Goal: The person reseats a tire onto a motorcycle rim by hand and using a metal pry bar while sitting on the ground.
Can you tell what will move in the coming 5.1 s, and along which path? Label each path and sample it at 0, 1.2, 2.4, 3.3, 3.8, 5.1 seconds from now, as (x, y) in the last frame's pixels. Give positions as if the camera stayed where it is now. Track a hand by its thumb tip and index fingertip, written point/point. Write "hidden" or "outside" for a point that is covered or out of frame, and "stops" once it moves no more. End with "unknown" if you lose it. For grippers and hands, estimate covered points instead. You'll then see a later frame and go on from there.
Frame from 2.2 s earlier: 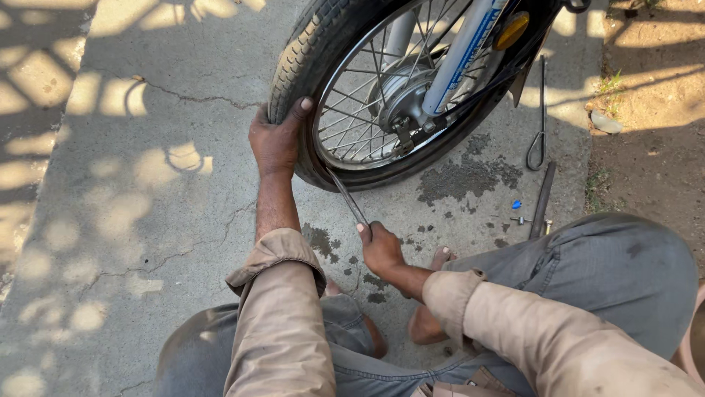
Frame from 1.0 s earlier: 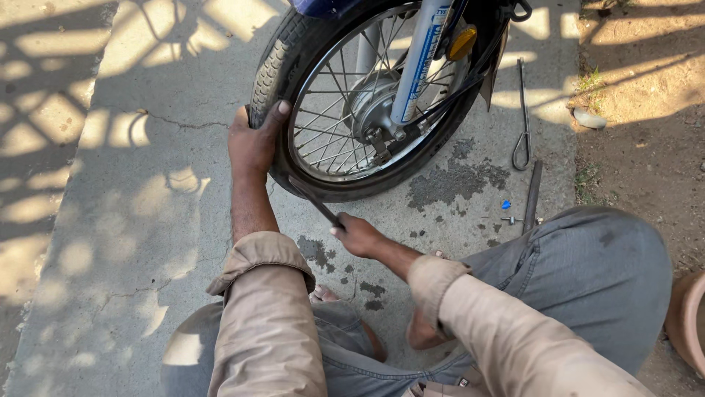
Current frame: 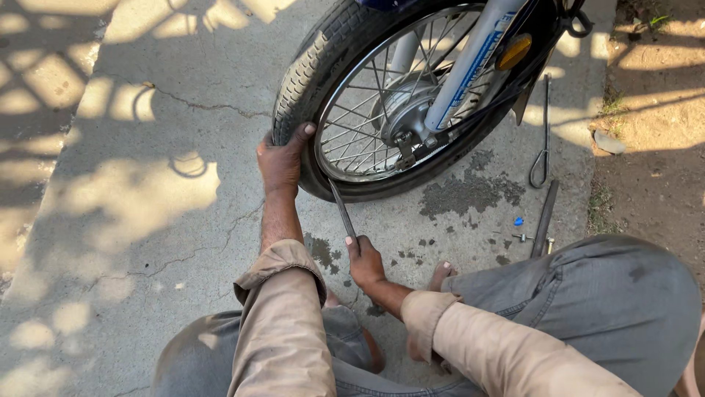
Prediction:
metal pry bar with hooked end: (347, 223) (381, 188) (333, 223) (426, 168) (384, 166) (323, 213)
spoked motorcycle wheel with black tire: (397, 96) (400, 89) (392, 88) (405, 101) (412, 93) (402, 92)
left hand: (310, 122)/(294, 120) (311, 116)/(301, 109) (306, 109)/(296, 105) (352, 67)/(296, 86) (345, 79)/(301, 81) (326, 93)/(296, 92)
right hand: (347, 235)/(352, 243) (378, 192)/(389, 192) (336, 237)/(343, 237) (432, 129)/(413, 160) (390, 176)/(388, 178) (320, 228)/(321, 242)

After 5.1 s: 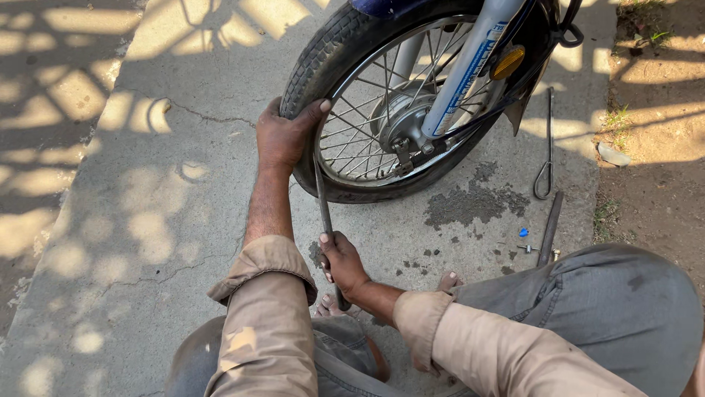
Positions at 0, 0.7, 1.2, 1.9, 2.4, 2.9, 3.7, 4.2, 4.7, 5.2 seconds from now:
metal pry bar with hooked end: (326, 221) (379, 202) (397, 154) (321, 229) (362, 229) (430, 151) (438, 138) (399, 159) (367, 221) (304, 218)
spoked motorcycle wheel with black tire: (401, 104) (398, 109) (395, 95) (403, 90) (411, 105) (422, 106) (426, 98) (403, 97) (397, 84) (393, 81)
left hand: (328, 104)/(301, 104) (330, 110)/(307, 108) (311, 131)/(299, 126) (321, 123)/(298, 120) (327, 116)/(321, 121) (386, 73)/(356, 70) (374, 91)/(356, 88) (327, 105)/(316, 101) (317, 98)/(301, 94) (316, 97)/(303, 98)
right hand: (323, 235)/(323, 249) (386, 217)/(394, 216) (385, 163)/(402, 156) (298, 263)/(294, 261) (368, 251)/(374, 251) (451, 160)/(471, 170) (447, 144)/(479, 147) (393, 165)/(410, 155) (364, 231)/(374, 239) (299, 237)/(307, 245)

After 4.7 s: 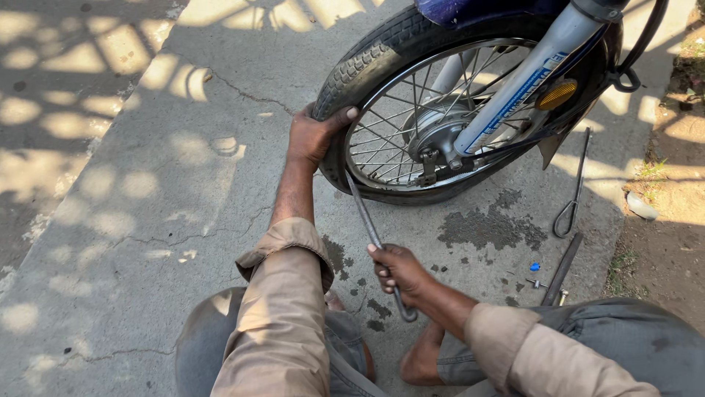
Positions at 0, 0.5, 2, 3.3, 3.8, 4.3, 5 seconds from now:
metal pry bar with hooked end: (374, 240) (312, 223) (413, 144) (320, 241) (383, 235) (474, 226) (423, 151)
left hand: (354, 111)/(339, 104) (353, 109)/(340, 108) (350, 119)/(339, 118) (354, 100)/(335, 122) (383, 81)/(330, 97) (381, 85)/(346, 89) (377, 81)/(348, 86)
right hand: (370, 250)/(378, 260) (303, 241)/(309, 251) (422, 151)/(447, 146) (301, 287)/(308, 279) (401, 276)/(405, 271) (490, 236)/(500, 239) (438, 142)/(457, 146)

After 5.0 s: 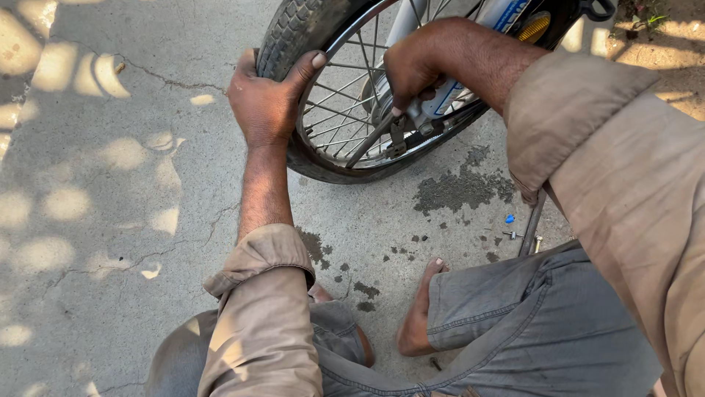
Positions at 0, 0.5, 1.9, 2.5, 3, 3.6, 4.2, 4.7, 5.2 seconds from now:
metal pry bar with hooked end: (383, 126) (405, 209) (417, 208) (391, 130) (375, 115) (364, 118) (398, 212) (306, 229) (271, 170)
spoked motorcycle wheel with black tire: (380, 79) (380, 79) (393, 81) (391, 77) (379, 75) (386, 79) (388, 89) (384, 82) (394, 84)
left hand: (320, 57)/(286, 64) (318, 55)/(283, 63) (317, 61)/(286, 69) (316, 58)/(285, 63) (313, 56)/(282, 58) (316, 52)/(280, 58) (311, 70)/(274, 65) (312, 65)/(283, 65) (314, 73)/(283, 64)
right hand: (397, 114)/(418, 115) (415, 234)/(422, 233) (438, 237)/(443, 226) (421, 136)/(440, 115) (409, 110)/(436, 88) (398, 104)/(420, 86) (404, 236)/(410, 237) (290, 287)/(293, 301) (259, 243)/(254, 255)

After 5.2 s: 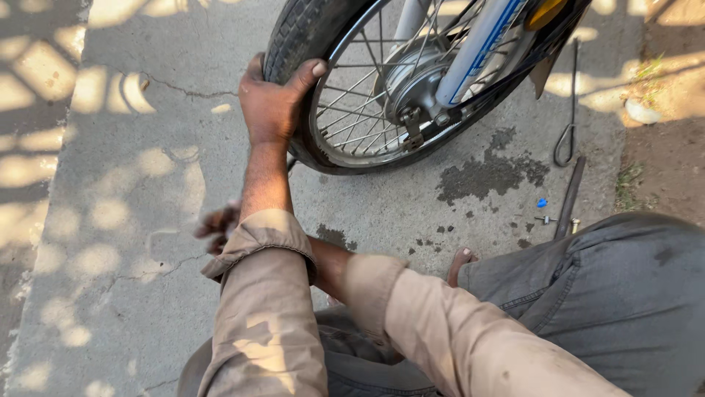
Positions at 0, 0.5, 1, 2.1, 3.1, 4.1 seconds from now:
metal pry bar with hooked end: (289, 167) (426, 272) (541, 363) (444, 274) (489, 252) (532, 227)
spoked motorcycle wheel with black tire: (403, 68) (420, 113) (430, 113) (432, 117) (424, 101) (429, 101)
left hand: (322, 63)/(292, 58) (355, 112)/(313, 111) (389, 133)/(350, 129) (404, 127)/(352, 132) (379, 166)/(341, 133) (391, 183)/(356, 136)
right hand: (281, 238)/(277, 250) (440, 302)/(439, 299) outside/(582, 378) (472, 306)/(465, 277) (490, 274)/(499, 287) (554, 261)/(530, 271)

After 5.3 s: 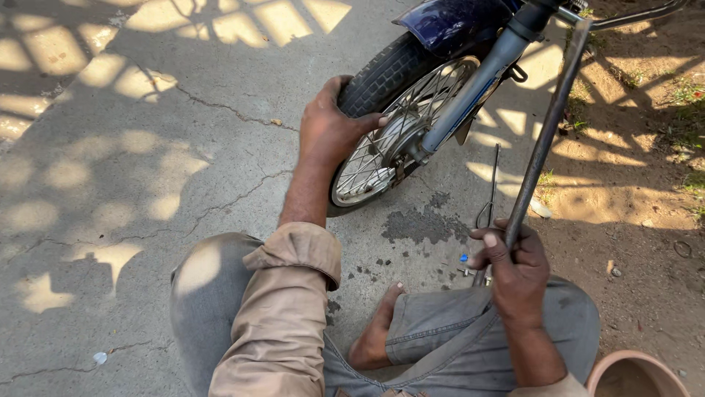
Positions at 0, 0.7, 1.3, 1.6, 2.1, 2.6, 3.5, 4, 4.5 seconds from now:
metal pry bar with hooked end: (540, 154) (574, 87) (560, 59) (536, 30) (501, 112) (484, 138) (462, 160) (602, 41) (415, 73)
spoked motorcycle wheel with black tire: (399, 127) (403, 105) (400, 103) (399, 103) (400, 103) (402, 103) (391, 102) (404, 115) (408, 107)
left hand: (389, 123)/(351, 80) (385, 118)/(356, 93) (383, 120)/(357, 97) (384, 121)/(354, 98) (381, 119)/(350, 94) (377, 124)/(341, 95) (366, 121)/(338, 90) (361, 152)/(334, 113) (364, 155)/(336, 110)
right hand: (489, 236)/(495, 225) (621, 114)/(601, 80) (608, 66)/(581, 39) (592, 34)/(564, 13) (556, 146)/(554, 106) (535, 183)/(535, 149) (477, 199)/(492, 208) (542, 104)/(494, 118) (443, 113)/(452, 139)

